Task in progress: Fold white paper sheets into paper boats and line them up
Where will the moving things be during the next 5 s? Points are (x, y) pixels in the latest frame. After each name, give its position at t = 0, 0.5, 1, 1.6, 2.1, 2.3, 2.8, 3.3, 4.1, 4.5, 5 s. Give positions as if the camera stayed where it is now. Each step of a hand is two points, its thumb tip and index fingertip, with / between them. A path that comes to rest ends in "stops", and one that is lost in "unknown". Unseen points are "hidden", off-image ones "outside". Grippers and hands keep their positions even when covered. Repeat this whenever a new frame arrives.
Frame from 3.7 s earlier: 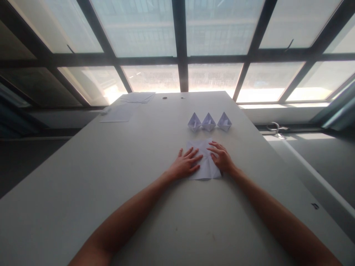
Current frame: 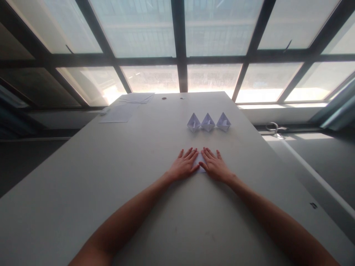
left hand: (200, 165)/(200, 152) (200, 165)/(198, 151) (199, 164)/(199, 151) (200, 169)/(200, 154) (197, 160)/(199, 158) (196, 158)/(199, 157) (196, 161)/(198, 158) (198, 160)/(201, 156) (195, 161)/(196, 152) (198, 164)/(200, 155) (198, 165)/(199, 153)
right hand: (199, 163)/(201, 151) (212, 153)/(211, 143) (203, 161)/(198, 153) (207, 157)/(204, 150) (202, 163)/(199, 157) (203, 166)/(198, 159) (204, 162)/(199, 159) (210, 152)/(209, 157) (214, 153)/(210, 151) (207, 157)/(203, 153) (210, 154)/(210, 142)

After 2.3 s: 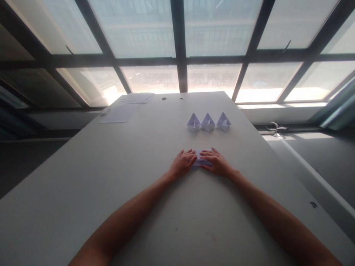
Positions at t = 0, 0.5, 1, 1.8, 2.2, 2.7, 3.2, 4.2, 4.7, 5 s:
left hand: (196, 157)/(199, 157) (196, 161)/(199, 158) (198, 160)/(201, 156) (196, 161)/(196, 152) (198, 164)/(200, 155) (198, 164)/(199, 153) (198, 164)/(196, 150) (198, 162)/(198, 153) (199, 165)/(201, 154) unknown
right hand: (203, 166)/(198, 159) (204, 162)/(199, 159) (210, 152)/(209, 156) (214, 152)/(210, 150) (207, 157)/(203, 152) (210, 154)/(210, 142) (207, 156)/(203, 149) (202, 163)/(198, 160) (206, 158)/(203, 149) (212, 158)/(204, 151)

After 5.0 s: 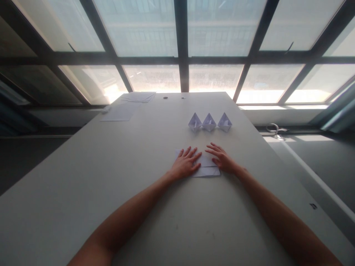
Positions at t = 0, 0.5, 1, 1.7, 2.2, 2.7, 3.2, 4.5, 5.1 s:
right hand: (213, 158)/(205, 151) (203, 162)/(201, 149) (204, 162)/(200, 155) unknown

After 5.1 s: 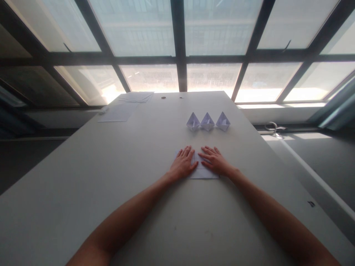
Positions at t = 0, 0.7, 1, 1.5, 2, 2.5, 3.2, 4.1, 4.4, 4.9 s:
left hand: (197, 162)/(195, 151) (197, 160)/(194, 149) (196, 160)/(195, 151) (196, 160)/(195, 150) (196, 160)/(195, 149) (195, 160)/(196, 151) (197, 162)/(196, 151) (188, 154)/(187, 138) (199, 164)/(202, 156) (197, 162)/(202, 155)

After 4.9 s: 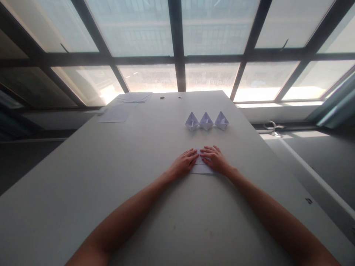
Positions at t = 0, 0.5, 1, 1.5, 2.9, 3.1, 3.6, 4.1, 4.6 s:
left hand: (196, 161)/(201, 155) (196, 161)/(201, 155) (196, 161)/(197, 154) (197, 163)/(199, 152) (193, 159)/(191, 148) (192, 158)/(195, 153) (198, 167)/(204, 157) (200, 169)/(205, 158) (200, 170)/(203, 160)
right hand: (203, 158)/(198, 157) (203, 158)/(198, 157) (202, 160)/(199, 160) (202, 156)/(200, 150) (200, 161)/(197, 155) (205, 158)/(199, 155) (203, 159)/(200, 156) (203, 159)/(199, 155) (201, 162)/(199, 160)

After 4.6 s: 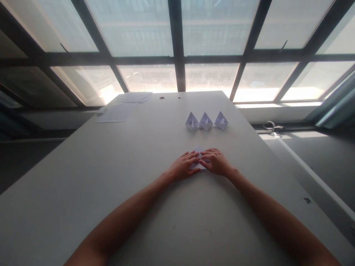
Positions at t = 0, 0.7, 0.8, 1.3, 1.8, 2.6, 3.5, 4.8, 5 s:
white paper sheet with folds: (199, 160) (198, 160) (198, 160) (198, 156) (198, 157) (199, 157) (197, 154) stops
left hand: (200, 170)/(203, 160) (189, 156)/(194, 152) (190, 157)/(196, 154) (200, 166)/(202, 153) (200, 166)/(198, 152) (198, 164)/(199, 153) (195, 161)/(198, 156) (197, 163)/(198, 151) (197, 163)/(195, 151)
right hand: (201, 162)/(199, 160) (206, 157)/(201, 150) (206, 157)/(202, 154) (200, 159)/(196, 150) (198, 160)/(199, 149) (203, 158)/(199, 150) (201, 160)/(197, 155) (196, 163)/(196, 151) (197, 162)/(199, 150)

